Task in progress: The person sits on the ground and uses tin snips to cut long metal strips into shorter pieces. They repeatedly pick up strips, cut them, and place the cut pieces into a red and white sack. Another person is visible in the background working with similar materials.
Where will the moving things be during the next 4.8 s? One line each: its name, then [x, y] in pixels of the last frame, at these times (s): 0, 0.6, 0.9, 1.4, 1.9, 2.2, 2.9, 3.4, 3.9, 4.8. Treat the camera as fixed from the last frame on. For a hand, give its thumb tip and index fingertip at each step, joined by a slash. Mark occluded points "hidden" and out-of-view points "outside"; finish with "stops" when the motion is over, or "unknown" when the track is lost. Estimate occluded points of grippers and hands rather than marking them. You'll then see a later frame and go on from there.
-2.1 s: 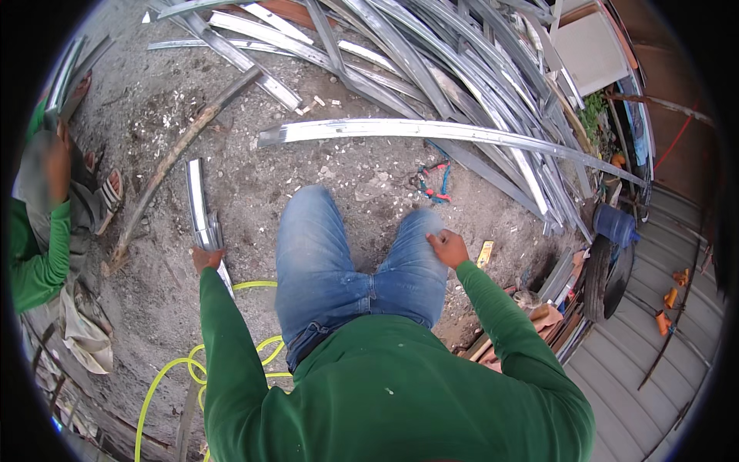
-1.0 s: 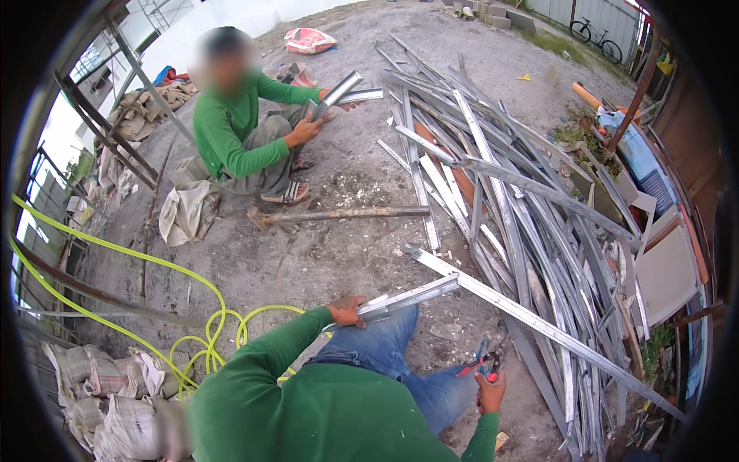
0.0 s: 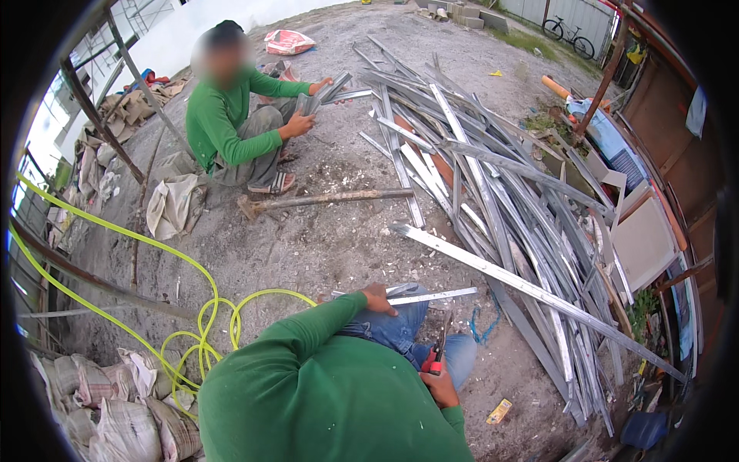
bent metal channel piece: [410, 296] [411, 224] [413, 218] [427, 228] [426, 241] [421, 251] [406, 244] [409, 254] [406, 256] [410, 249]
red-handled tin snips: [438, 352] [439, 325] [437, 298] [445, 292] [438, 292] [433, 298] [421, 295] [422, 292] [419, 296] [416, 327]
left hand: [396, 315]/[382, 296] [385, 264]/[379, 230] [380, 253]/[374, 216] [385, 252]/[387, 213] [387, 261]/[387, 225] [384, 277]/[391, 254] [370, 274]/[382, 255] [372, 277]/[374, 241] [370, 280]/[373, 245] [394, 284]/[380, 228]
right hand: [418, 375]/[427, 355] [424, 351]/[443, 329] [415, 325]/[445, 292] [425, 321]/[454, 280] [425, 321]/[444, 304] [425, 324]/[440, 315] [415, 321]/[428, 308] [410, 315]/[430, 295] [409, 316]/[425, 311] [463, 248]/[472, 235]

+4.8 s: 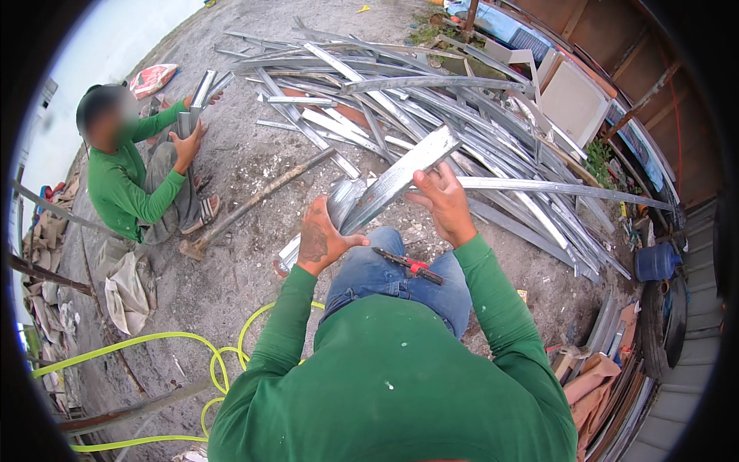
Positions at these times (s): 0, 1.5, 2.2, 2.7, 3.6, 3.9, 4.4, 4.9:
bent metal channel piece: [367, 199] [370, 265] [370, 254] [354, 238] [400, 221] [366, 224] [347, 276] [352, 289]
left hand: [368, 240]/[327, 194] [330, 221]/[352, 226] [367, 210]/[385, 227] [322, 211]/[356, 201] [370, 252]/[349, 183] [316, 252]/[310, 219] [264, 276]/[296, 249] [270, 238]/[319, 237]
right hand: [419, 172]/[419, 157] [409, 238]/[392, 220] [397, 251]/[380, 243] [389, 235]/[391, 193] [418, 188]/[422, 171] [406, 232]/[424, 181] [426, 325]/[416, 227] [448, 352]/[406, 288]

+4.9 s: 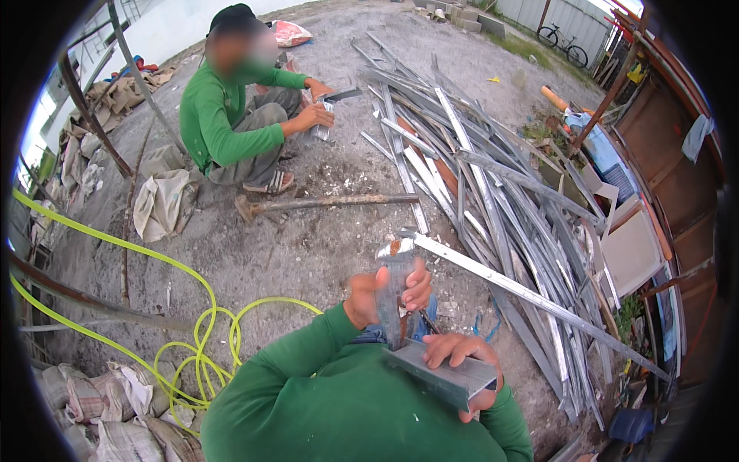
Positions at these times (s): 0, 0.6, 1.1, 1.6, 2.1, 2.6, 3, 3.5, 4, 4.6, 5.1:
bent metal channel piece: [418, 344] [423, 350] [434, 344] [448, 316] [455, 315] [455, 312] [456, 307] [456, 306] [453, 305] [452, 304] [458, 308]
left hand: [373, 268]/[406, 286] [403, 304]/[445, 302] [430, 316]/[454, 254] [444, 377]/[437, 262] [460, 358]/[441, 266] [458, 350]/[442, 265] [458, 347]/[450, 268] stops
right hand: [463, 425]/[457, 363] [440, 410]/[439, 360] [459, 408]/[479, 290] [460, 369]/[493, 283] [460, 360]/[475, 296] [464, 354]/[472, 300] [464, 351]/[474, 293] [461, 347]/[472, 291] [461, 344]/[470, 289] [459, 341]/[467, 289] [466, 341]/[469, 289]

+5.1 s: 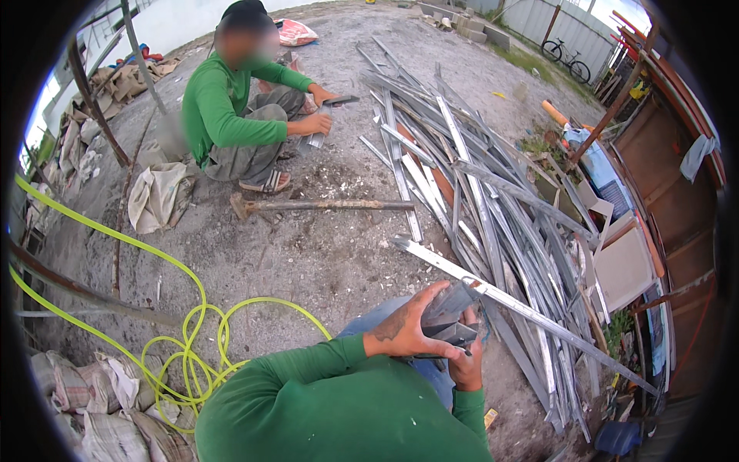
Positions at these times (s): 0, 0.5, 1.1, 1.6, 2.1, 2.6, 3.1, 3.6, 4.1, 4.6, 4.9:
bent metal channel piece: [450, 318] [443, 317] [445, 324] [434, 300] [325, 240] [345, 255] [346, 265] stops
red-handled tin snips: hidden hidden hidden hidden [422, 339] [424, 345] [468, 359] [466, 346] [524, 267] [496, 298] [476, 283]
left hand: [450, 355]/[446, 282] [433, 357]/[425, 278] [439, 354]/[436, 307] [427, 333]/[422, 265] [342, 251]/[307, 235] [352, 269]/[326, 249] [313, 275]/[286, 271] [324, 278]/[297, 281] [327, 285]/[302, 288] stops
right hand: [457, 351]/[462, 299] [447, 352]/[461, 300] [443, 344]/[459, 306] [436, 342]/[462, 292] [418, 368]/[435, 352] [422, 359]/[433, 356] [466, 369]/[469, 383] [466, 355]/[471, 365] [523, 279]/[529, 283] [501, 306]/[515, 308] [483, 291]/[493, 290]

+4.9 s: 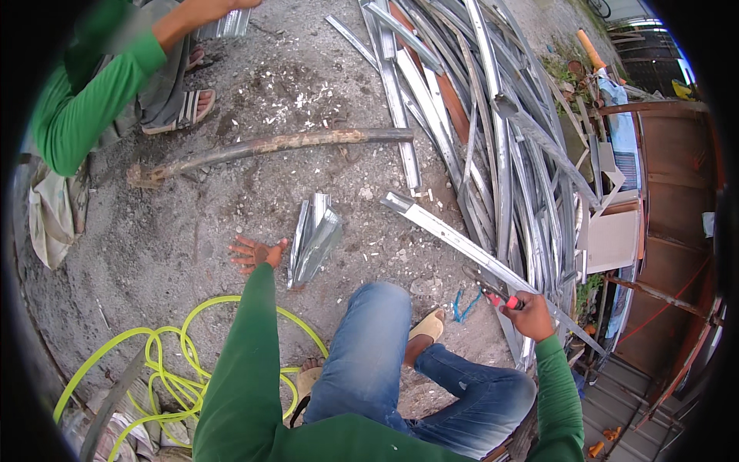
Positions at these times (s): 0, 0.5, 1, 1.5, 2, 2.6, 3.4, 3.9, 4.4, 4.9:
red-handled tin snips: [497, 293] [445, 296] [462, 336] [549, 360] [517, 376] [472, 358] [433, 289] [422, 290] [431, 294] [431, 294]
left hand: [284, 241]/[251, 244] [284, 232]/[251, 230] [291, 225]/[256, 218] [281, 253]/[242, 226] [278, 277]/[242, 234] [281, 277]/[245, 235] [276, 279]/[240, 237] [269, 206]/[224, 194] [276, 219]/[225, 201] [279, 227]/[224, 212]
right hand: [503, 311]/[514, 310] [457, 316]/[466, 312] [472, 352]/[481, 346] [544, 374]/[553, 372] [513, 386]/[516, 390] [475, 372]/[486, 372] [439, 301]/[452, 297] [436, 291]/[445, 281] [410, 131]/[418, 134] [369, 44]/[397, 24]

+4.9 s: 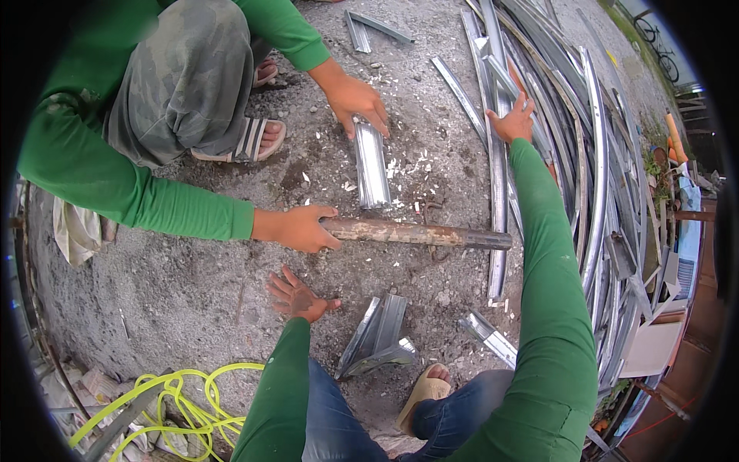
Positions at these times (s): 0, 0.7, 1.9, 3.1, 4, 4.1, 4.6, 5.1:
short straight metal strip: [502, 79] [517, 88] [496, 354] [407, 334] stops
long metal channel strip: [494, 150] [494, 150] [494, 150] [536, 254] [544, 246] [532, 243] [531, 314] [570, 414]
left hand: [339, 304]/[280, 268] [345, 299]/[286, 263] [310, 344]/[272, 304] [312, 346]/[275, 303] [311, 344]/[274, 301] [314, 348]/[276, 303] [318, 349]/[286, 303] [310, 350]/[279, 302]
right hand: [489, 111]/[525, 93] [501, 127]/[534, 116] [491, 380]/[503, 378] [545, 311]/[565, 303] [549, 325]/[555, 315] [547, 332]/[548, 327] [511, 430]/[519, 427] outside

